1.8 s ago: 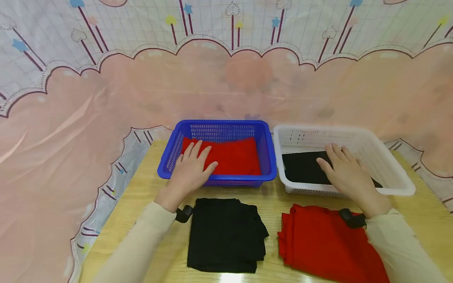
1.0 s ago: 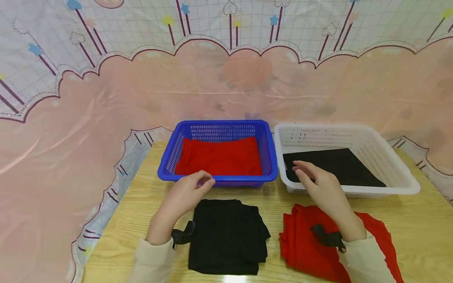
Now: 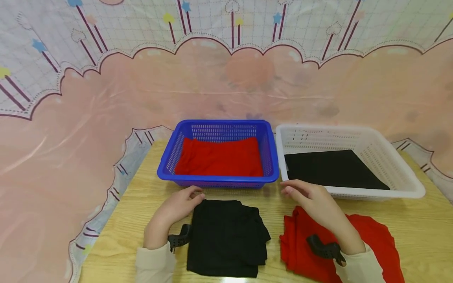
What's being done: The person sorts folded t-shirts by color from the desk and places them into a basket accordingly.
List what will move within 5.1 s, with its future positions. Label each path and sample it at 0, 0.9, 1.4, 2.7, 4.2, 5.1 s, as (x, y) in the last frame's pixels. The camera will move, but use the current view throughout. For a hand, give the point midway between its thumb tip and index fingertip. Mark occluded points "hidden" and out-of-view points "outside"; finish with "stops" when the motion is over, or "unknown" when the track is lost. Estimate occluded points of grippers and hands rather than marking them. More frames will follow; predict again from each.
folded black t-shirt: (227, 237) (227, 237) (231, 233) (230, 229) (238, 222) (252, 187)
left hand: (200, 194) (203, 197) (211, 196) (203, 195) (216, 204) (222, 166)
right hand: (279, 188) (253, 222) (245, 216) (243, 209) (251, 196) (273, 168)

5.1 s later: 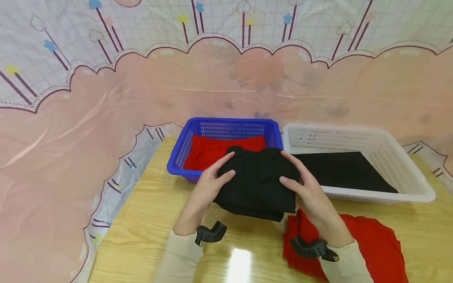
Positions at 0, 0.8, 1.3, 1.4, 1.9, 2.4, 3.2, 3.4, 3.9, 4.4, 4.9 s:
folded black t-shirt: (258, 182) (268, 161) (267, 163) (269, 164) (279, 165) (285, 164) (291, 164) (292, 164) (305, 161) (327, 156) (334, 156)
left hand: (229, 162) (238, 142) (239, 142) (241, 144) (254, 152) (263, 155) (265, 152) (268, 154) (283, 165) (304, 162) (309, 162)
right hand: (278, 165) (292, 158) (281, 164) (283, 163) (297, 155) (309, 152) (313, 153) (312, 155) (317, 164) (339, 160) (347, 160)

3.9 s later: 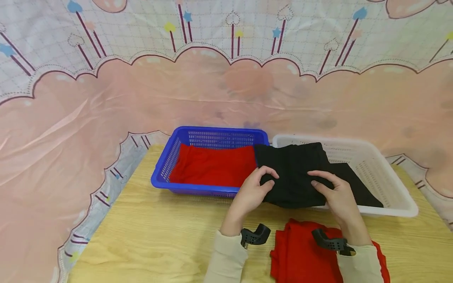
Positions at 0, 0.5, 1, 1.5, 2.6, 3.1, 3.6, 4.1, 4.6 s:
folded black t-shirt: (294, 175) (315, 169) (323, 169) (323, 169) (320, 175) (320, 178) stops
left hand: (271, 179) (293, 175) (297, 175) (299, 177) (294, 189) (293, 192) (293, 191) (297, 184) (299, 189)
right hand: (306, 177) (327, 173) (335, 173) (334, 173) (330, 179) (331, 178) (335, 172) (335, 172) (344, 178)

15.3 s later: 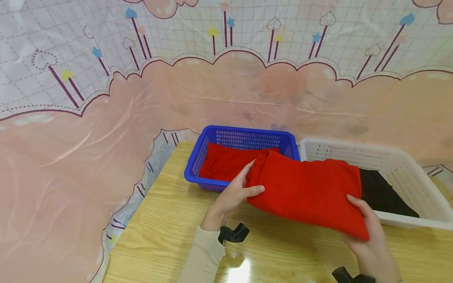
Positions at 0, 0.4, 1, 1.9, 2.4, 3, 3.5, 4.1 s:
folded red t-shirt: (306, 191) (288, 181) (272, 172) (259, 160) (258, 163) (252, 160) (245, 159) hidden
left hand: (254, 171) (240, 163) (227, 159) (217, 151) (219, 153) (214, 150) (209, 148) unknown

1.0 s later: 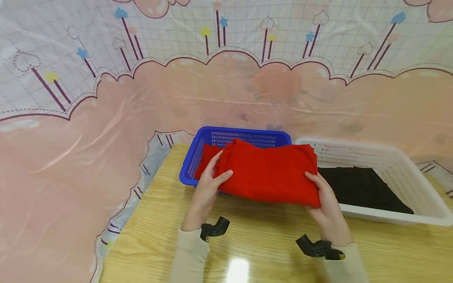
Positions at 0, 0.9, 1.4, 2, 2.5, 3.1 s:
folded red t-shirt: (268, 173) (255, 160) (254, 164) (248, 160) (241, 160) hidden
left hand: (222, 160) (212, 152) (214, 154) (209, 151) (204, 149) unknown
right hand: (302, 168) (287, 153) (283, 153) (276, 150) (266, 152) unknown

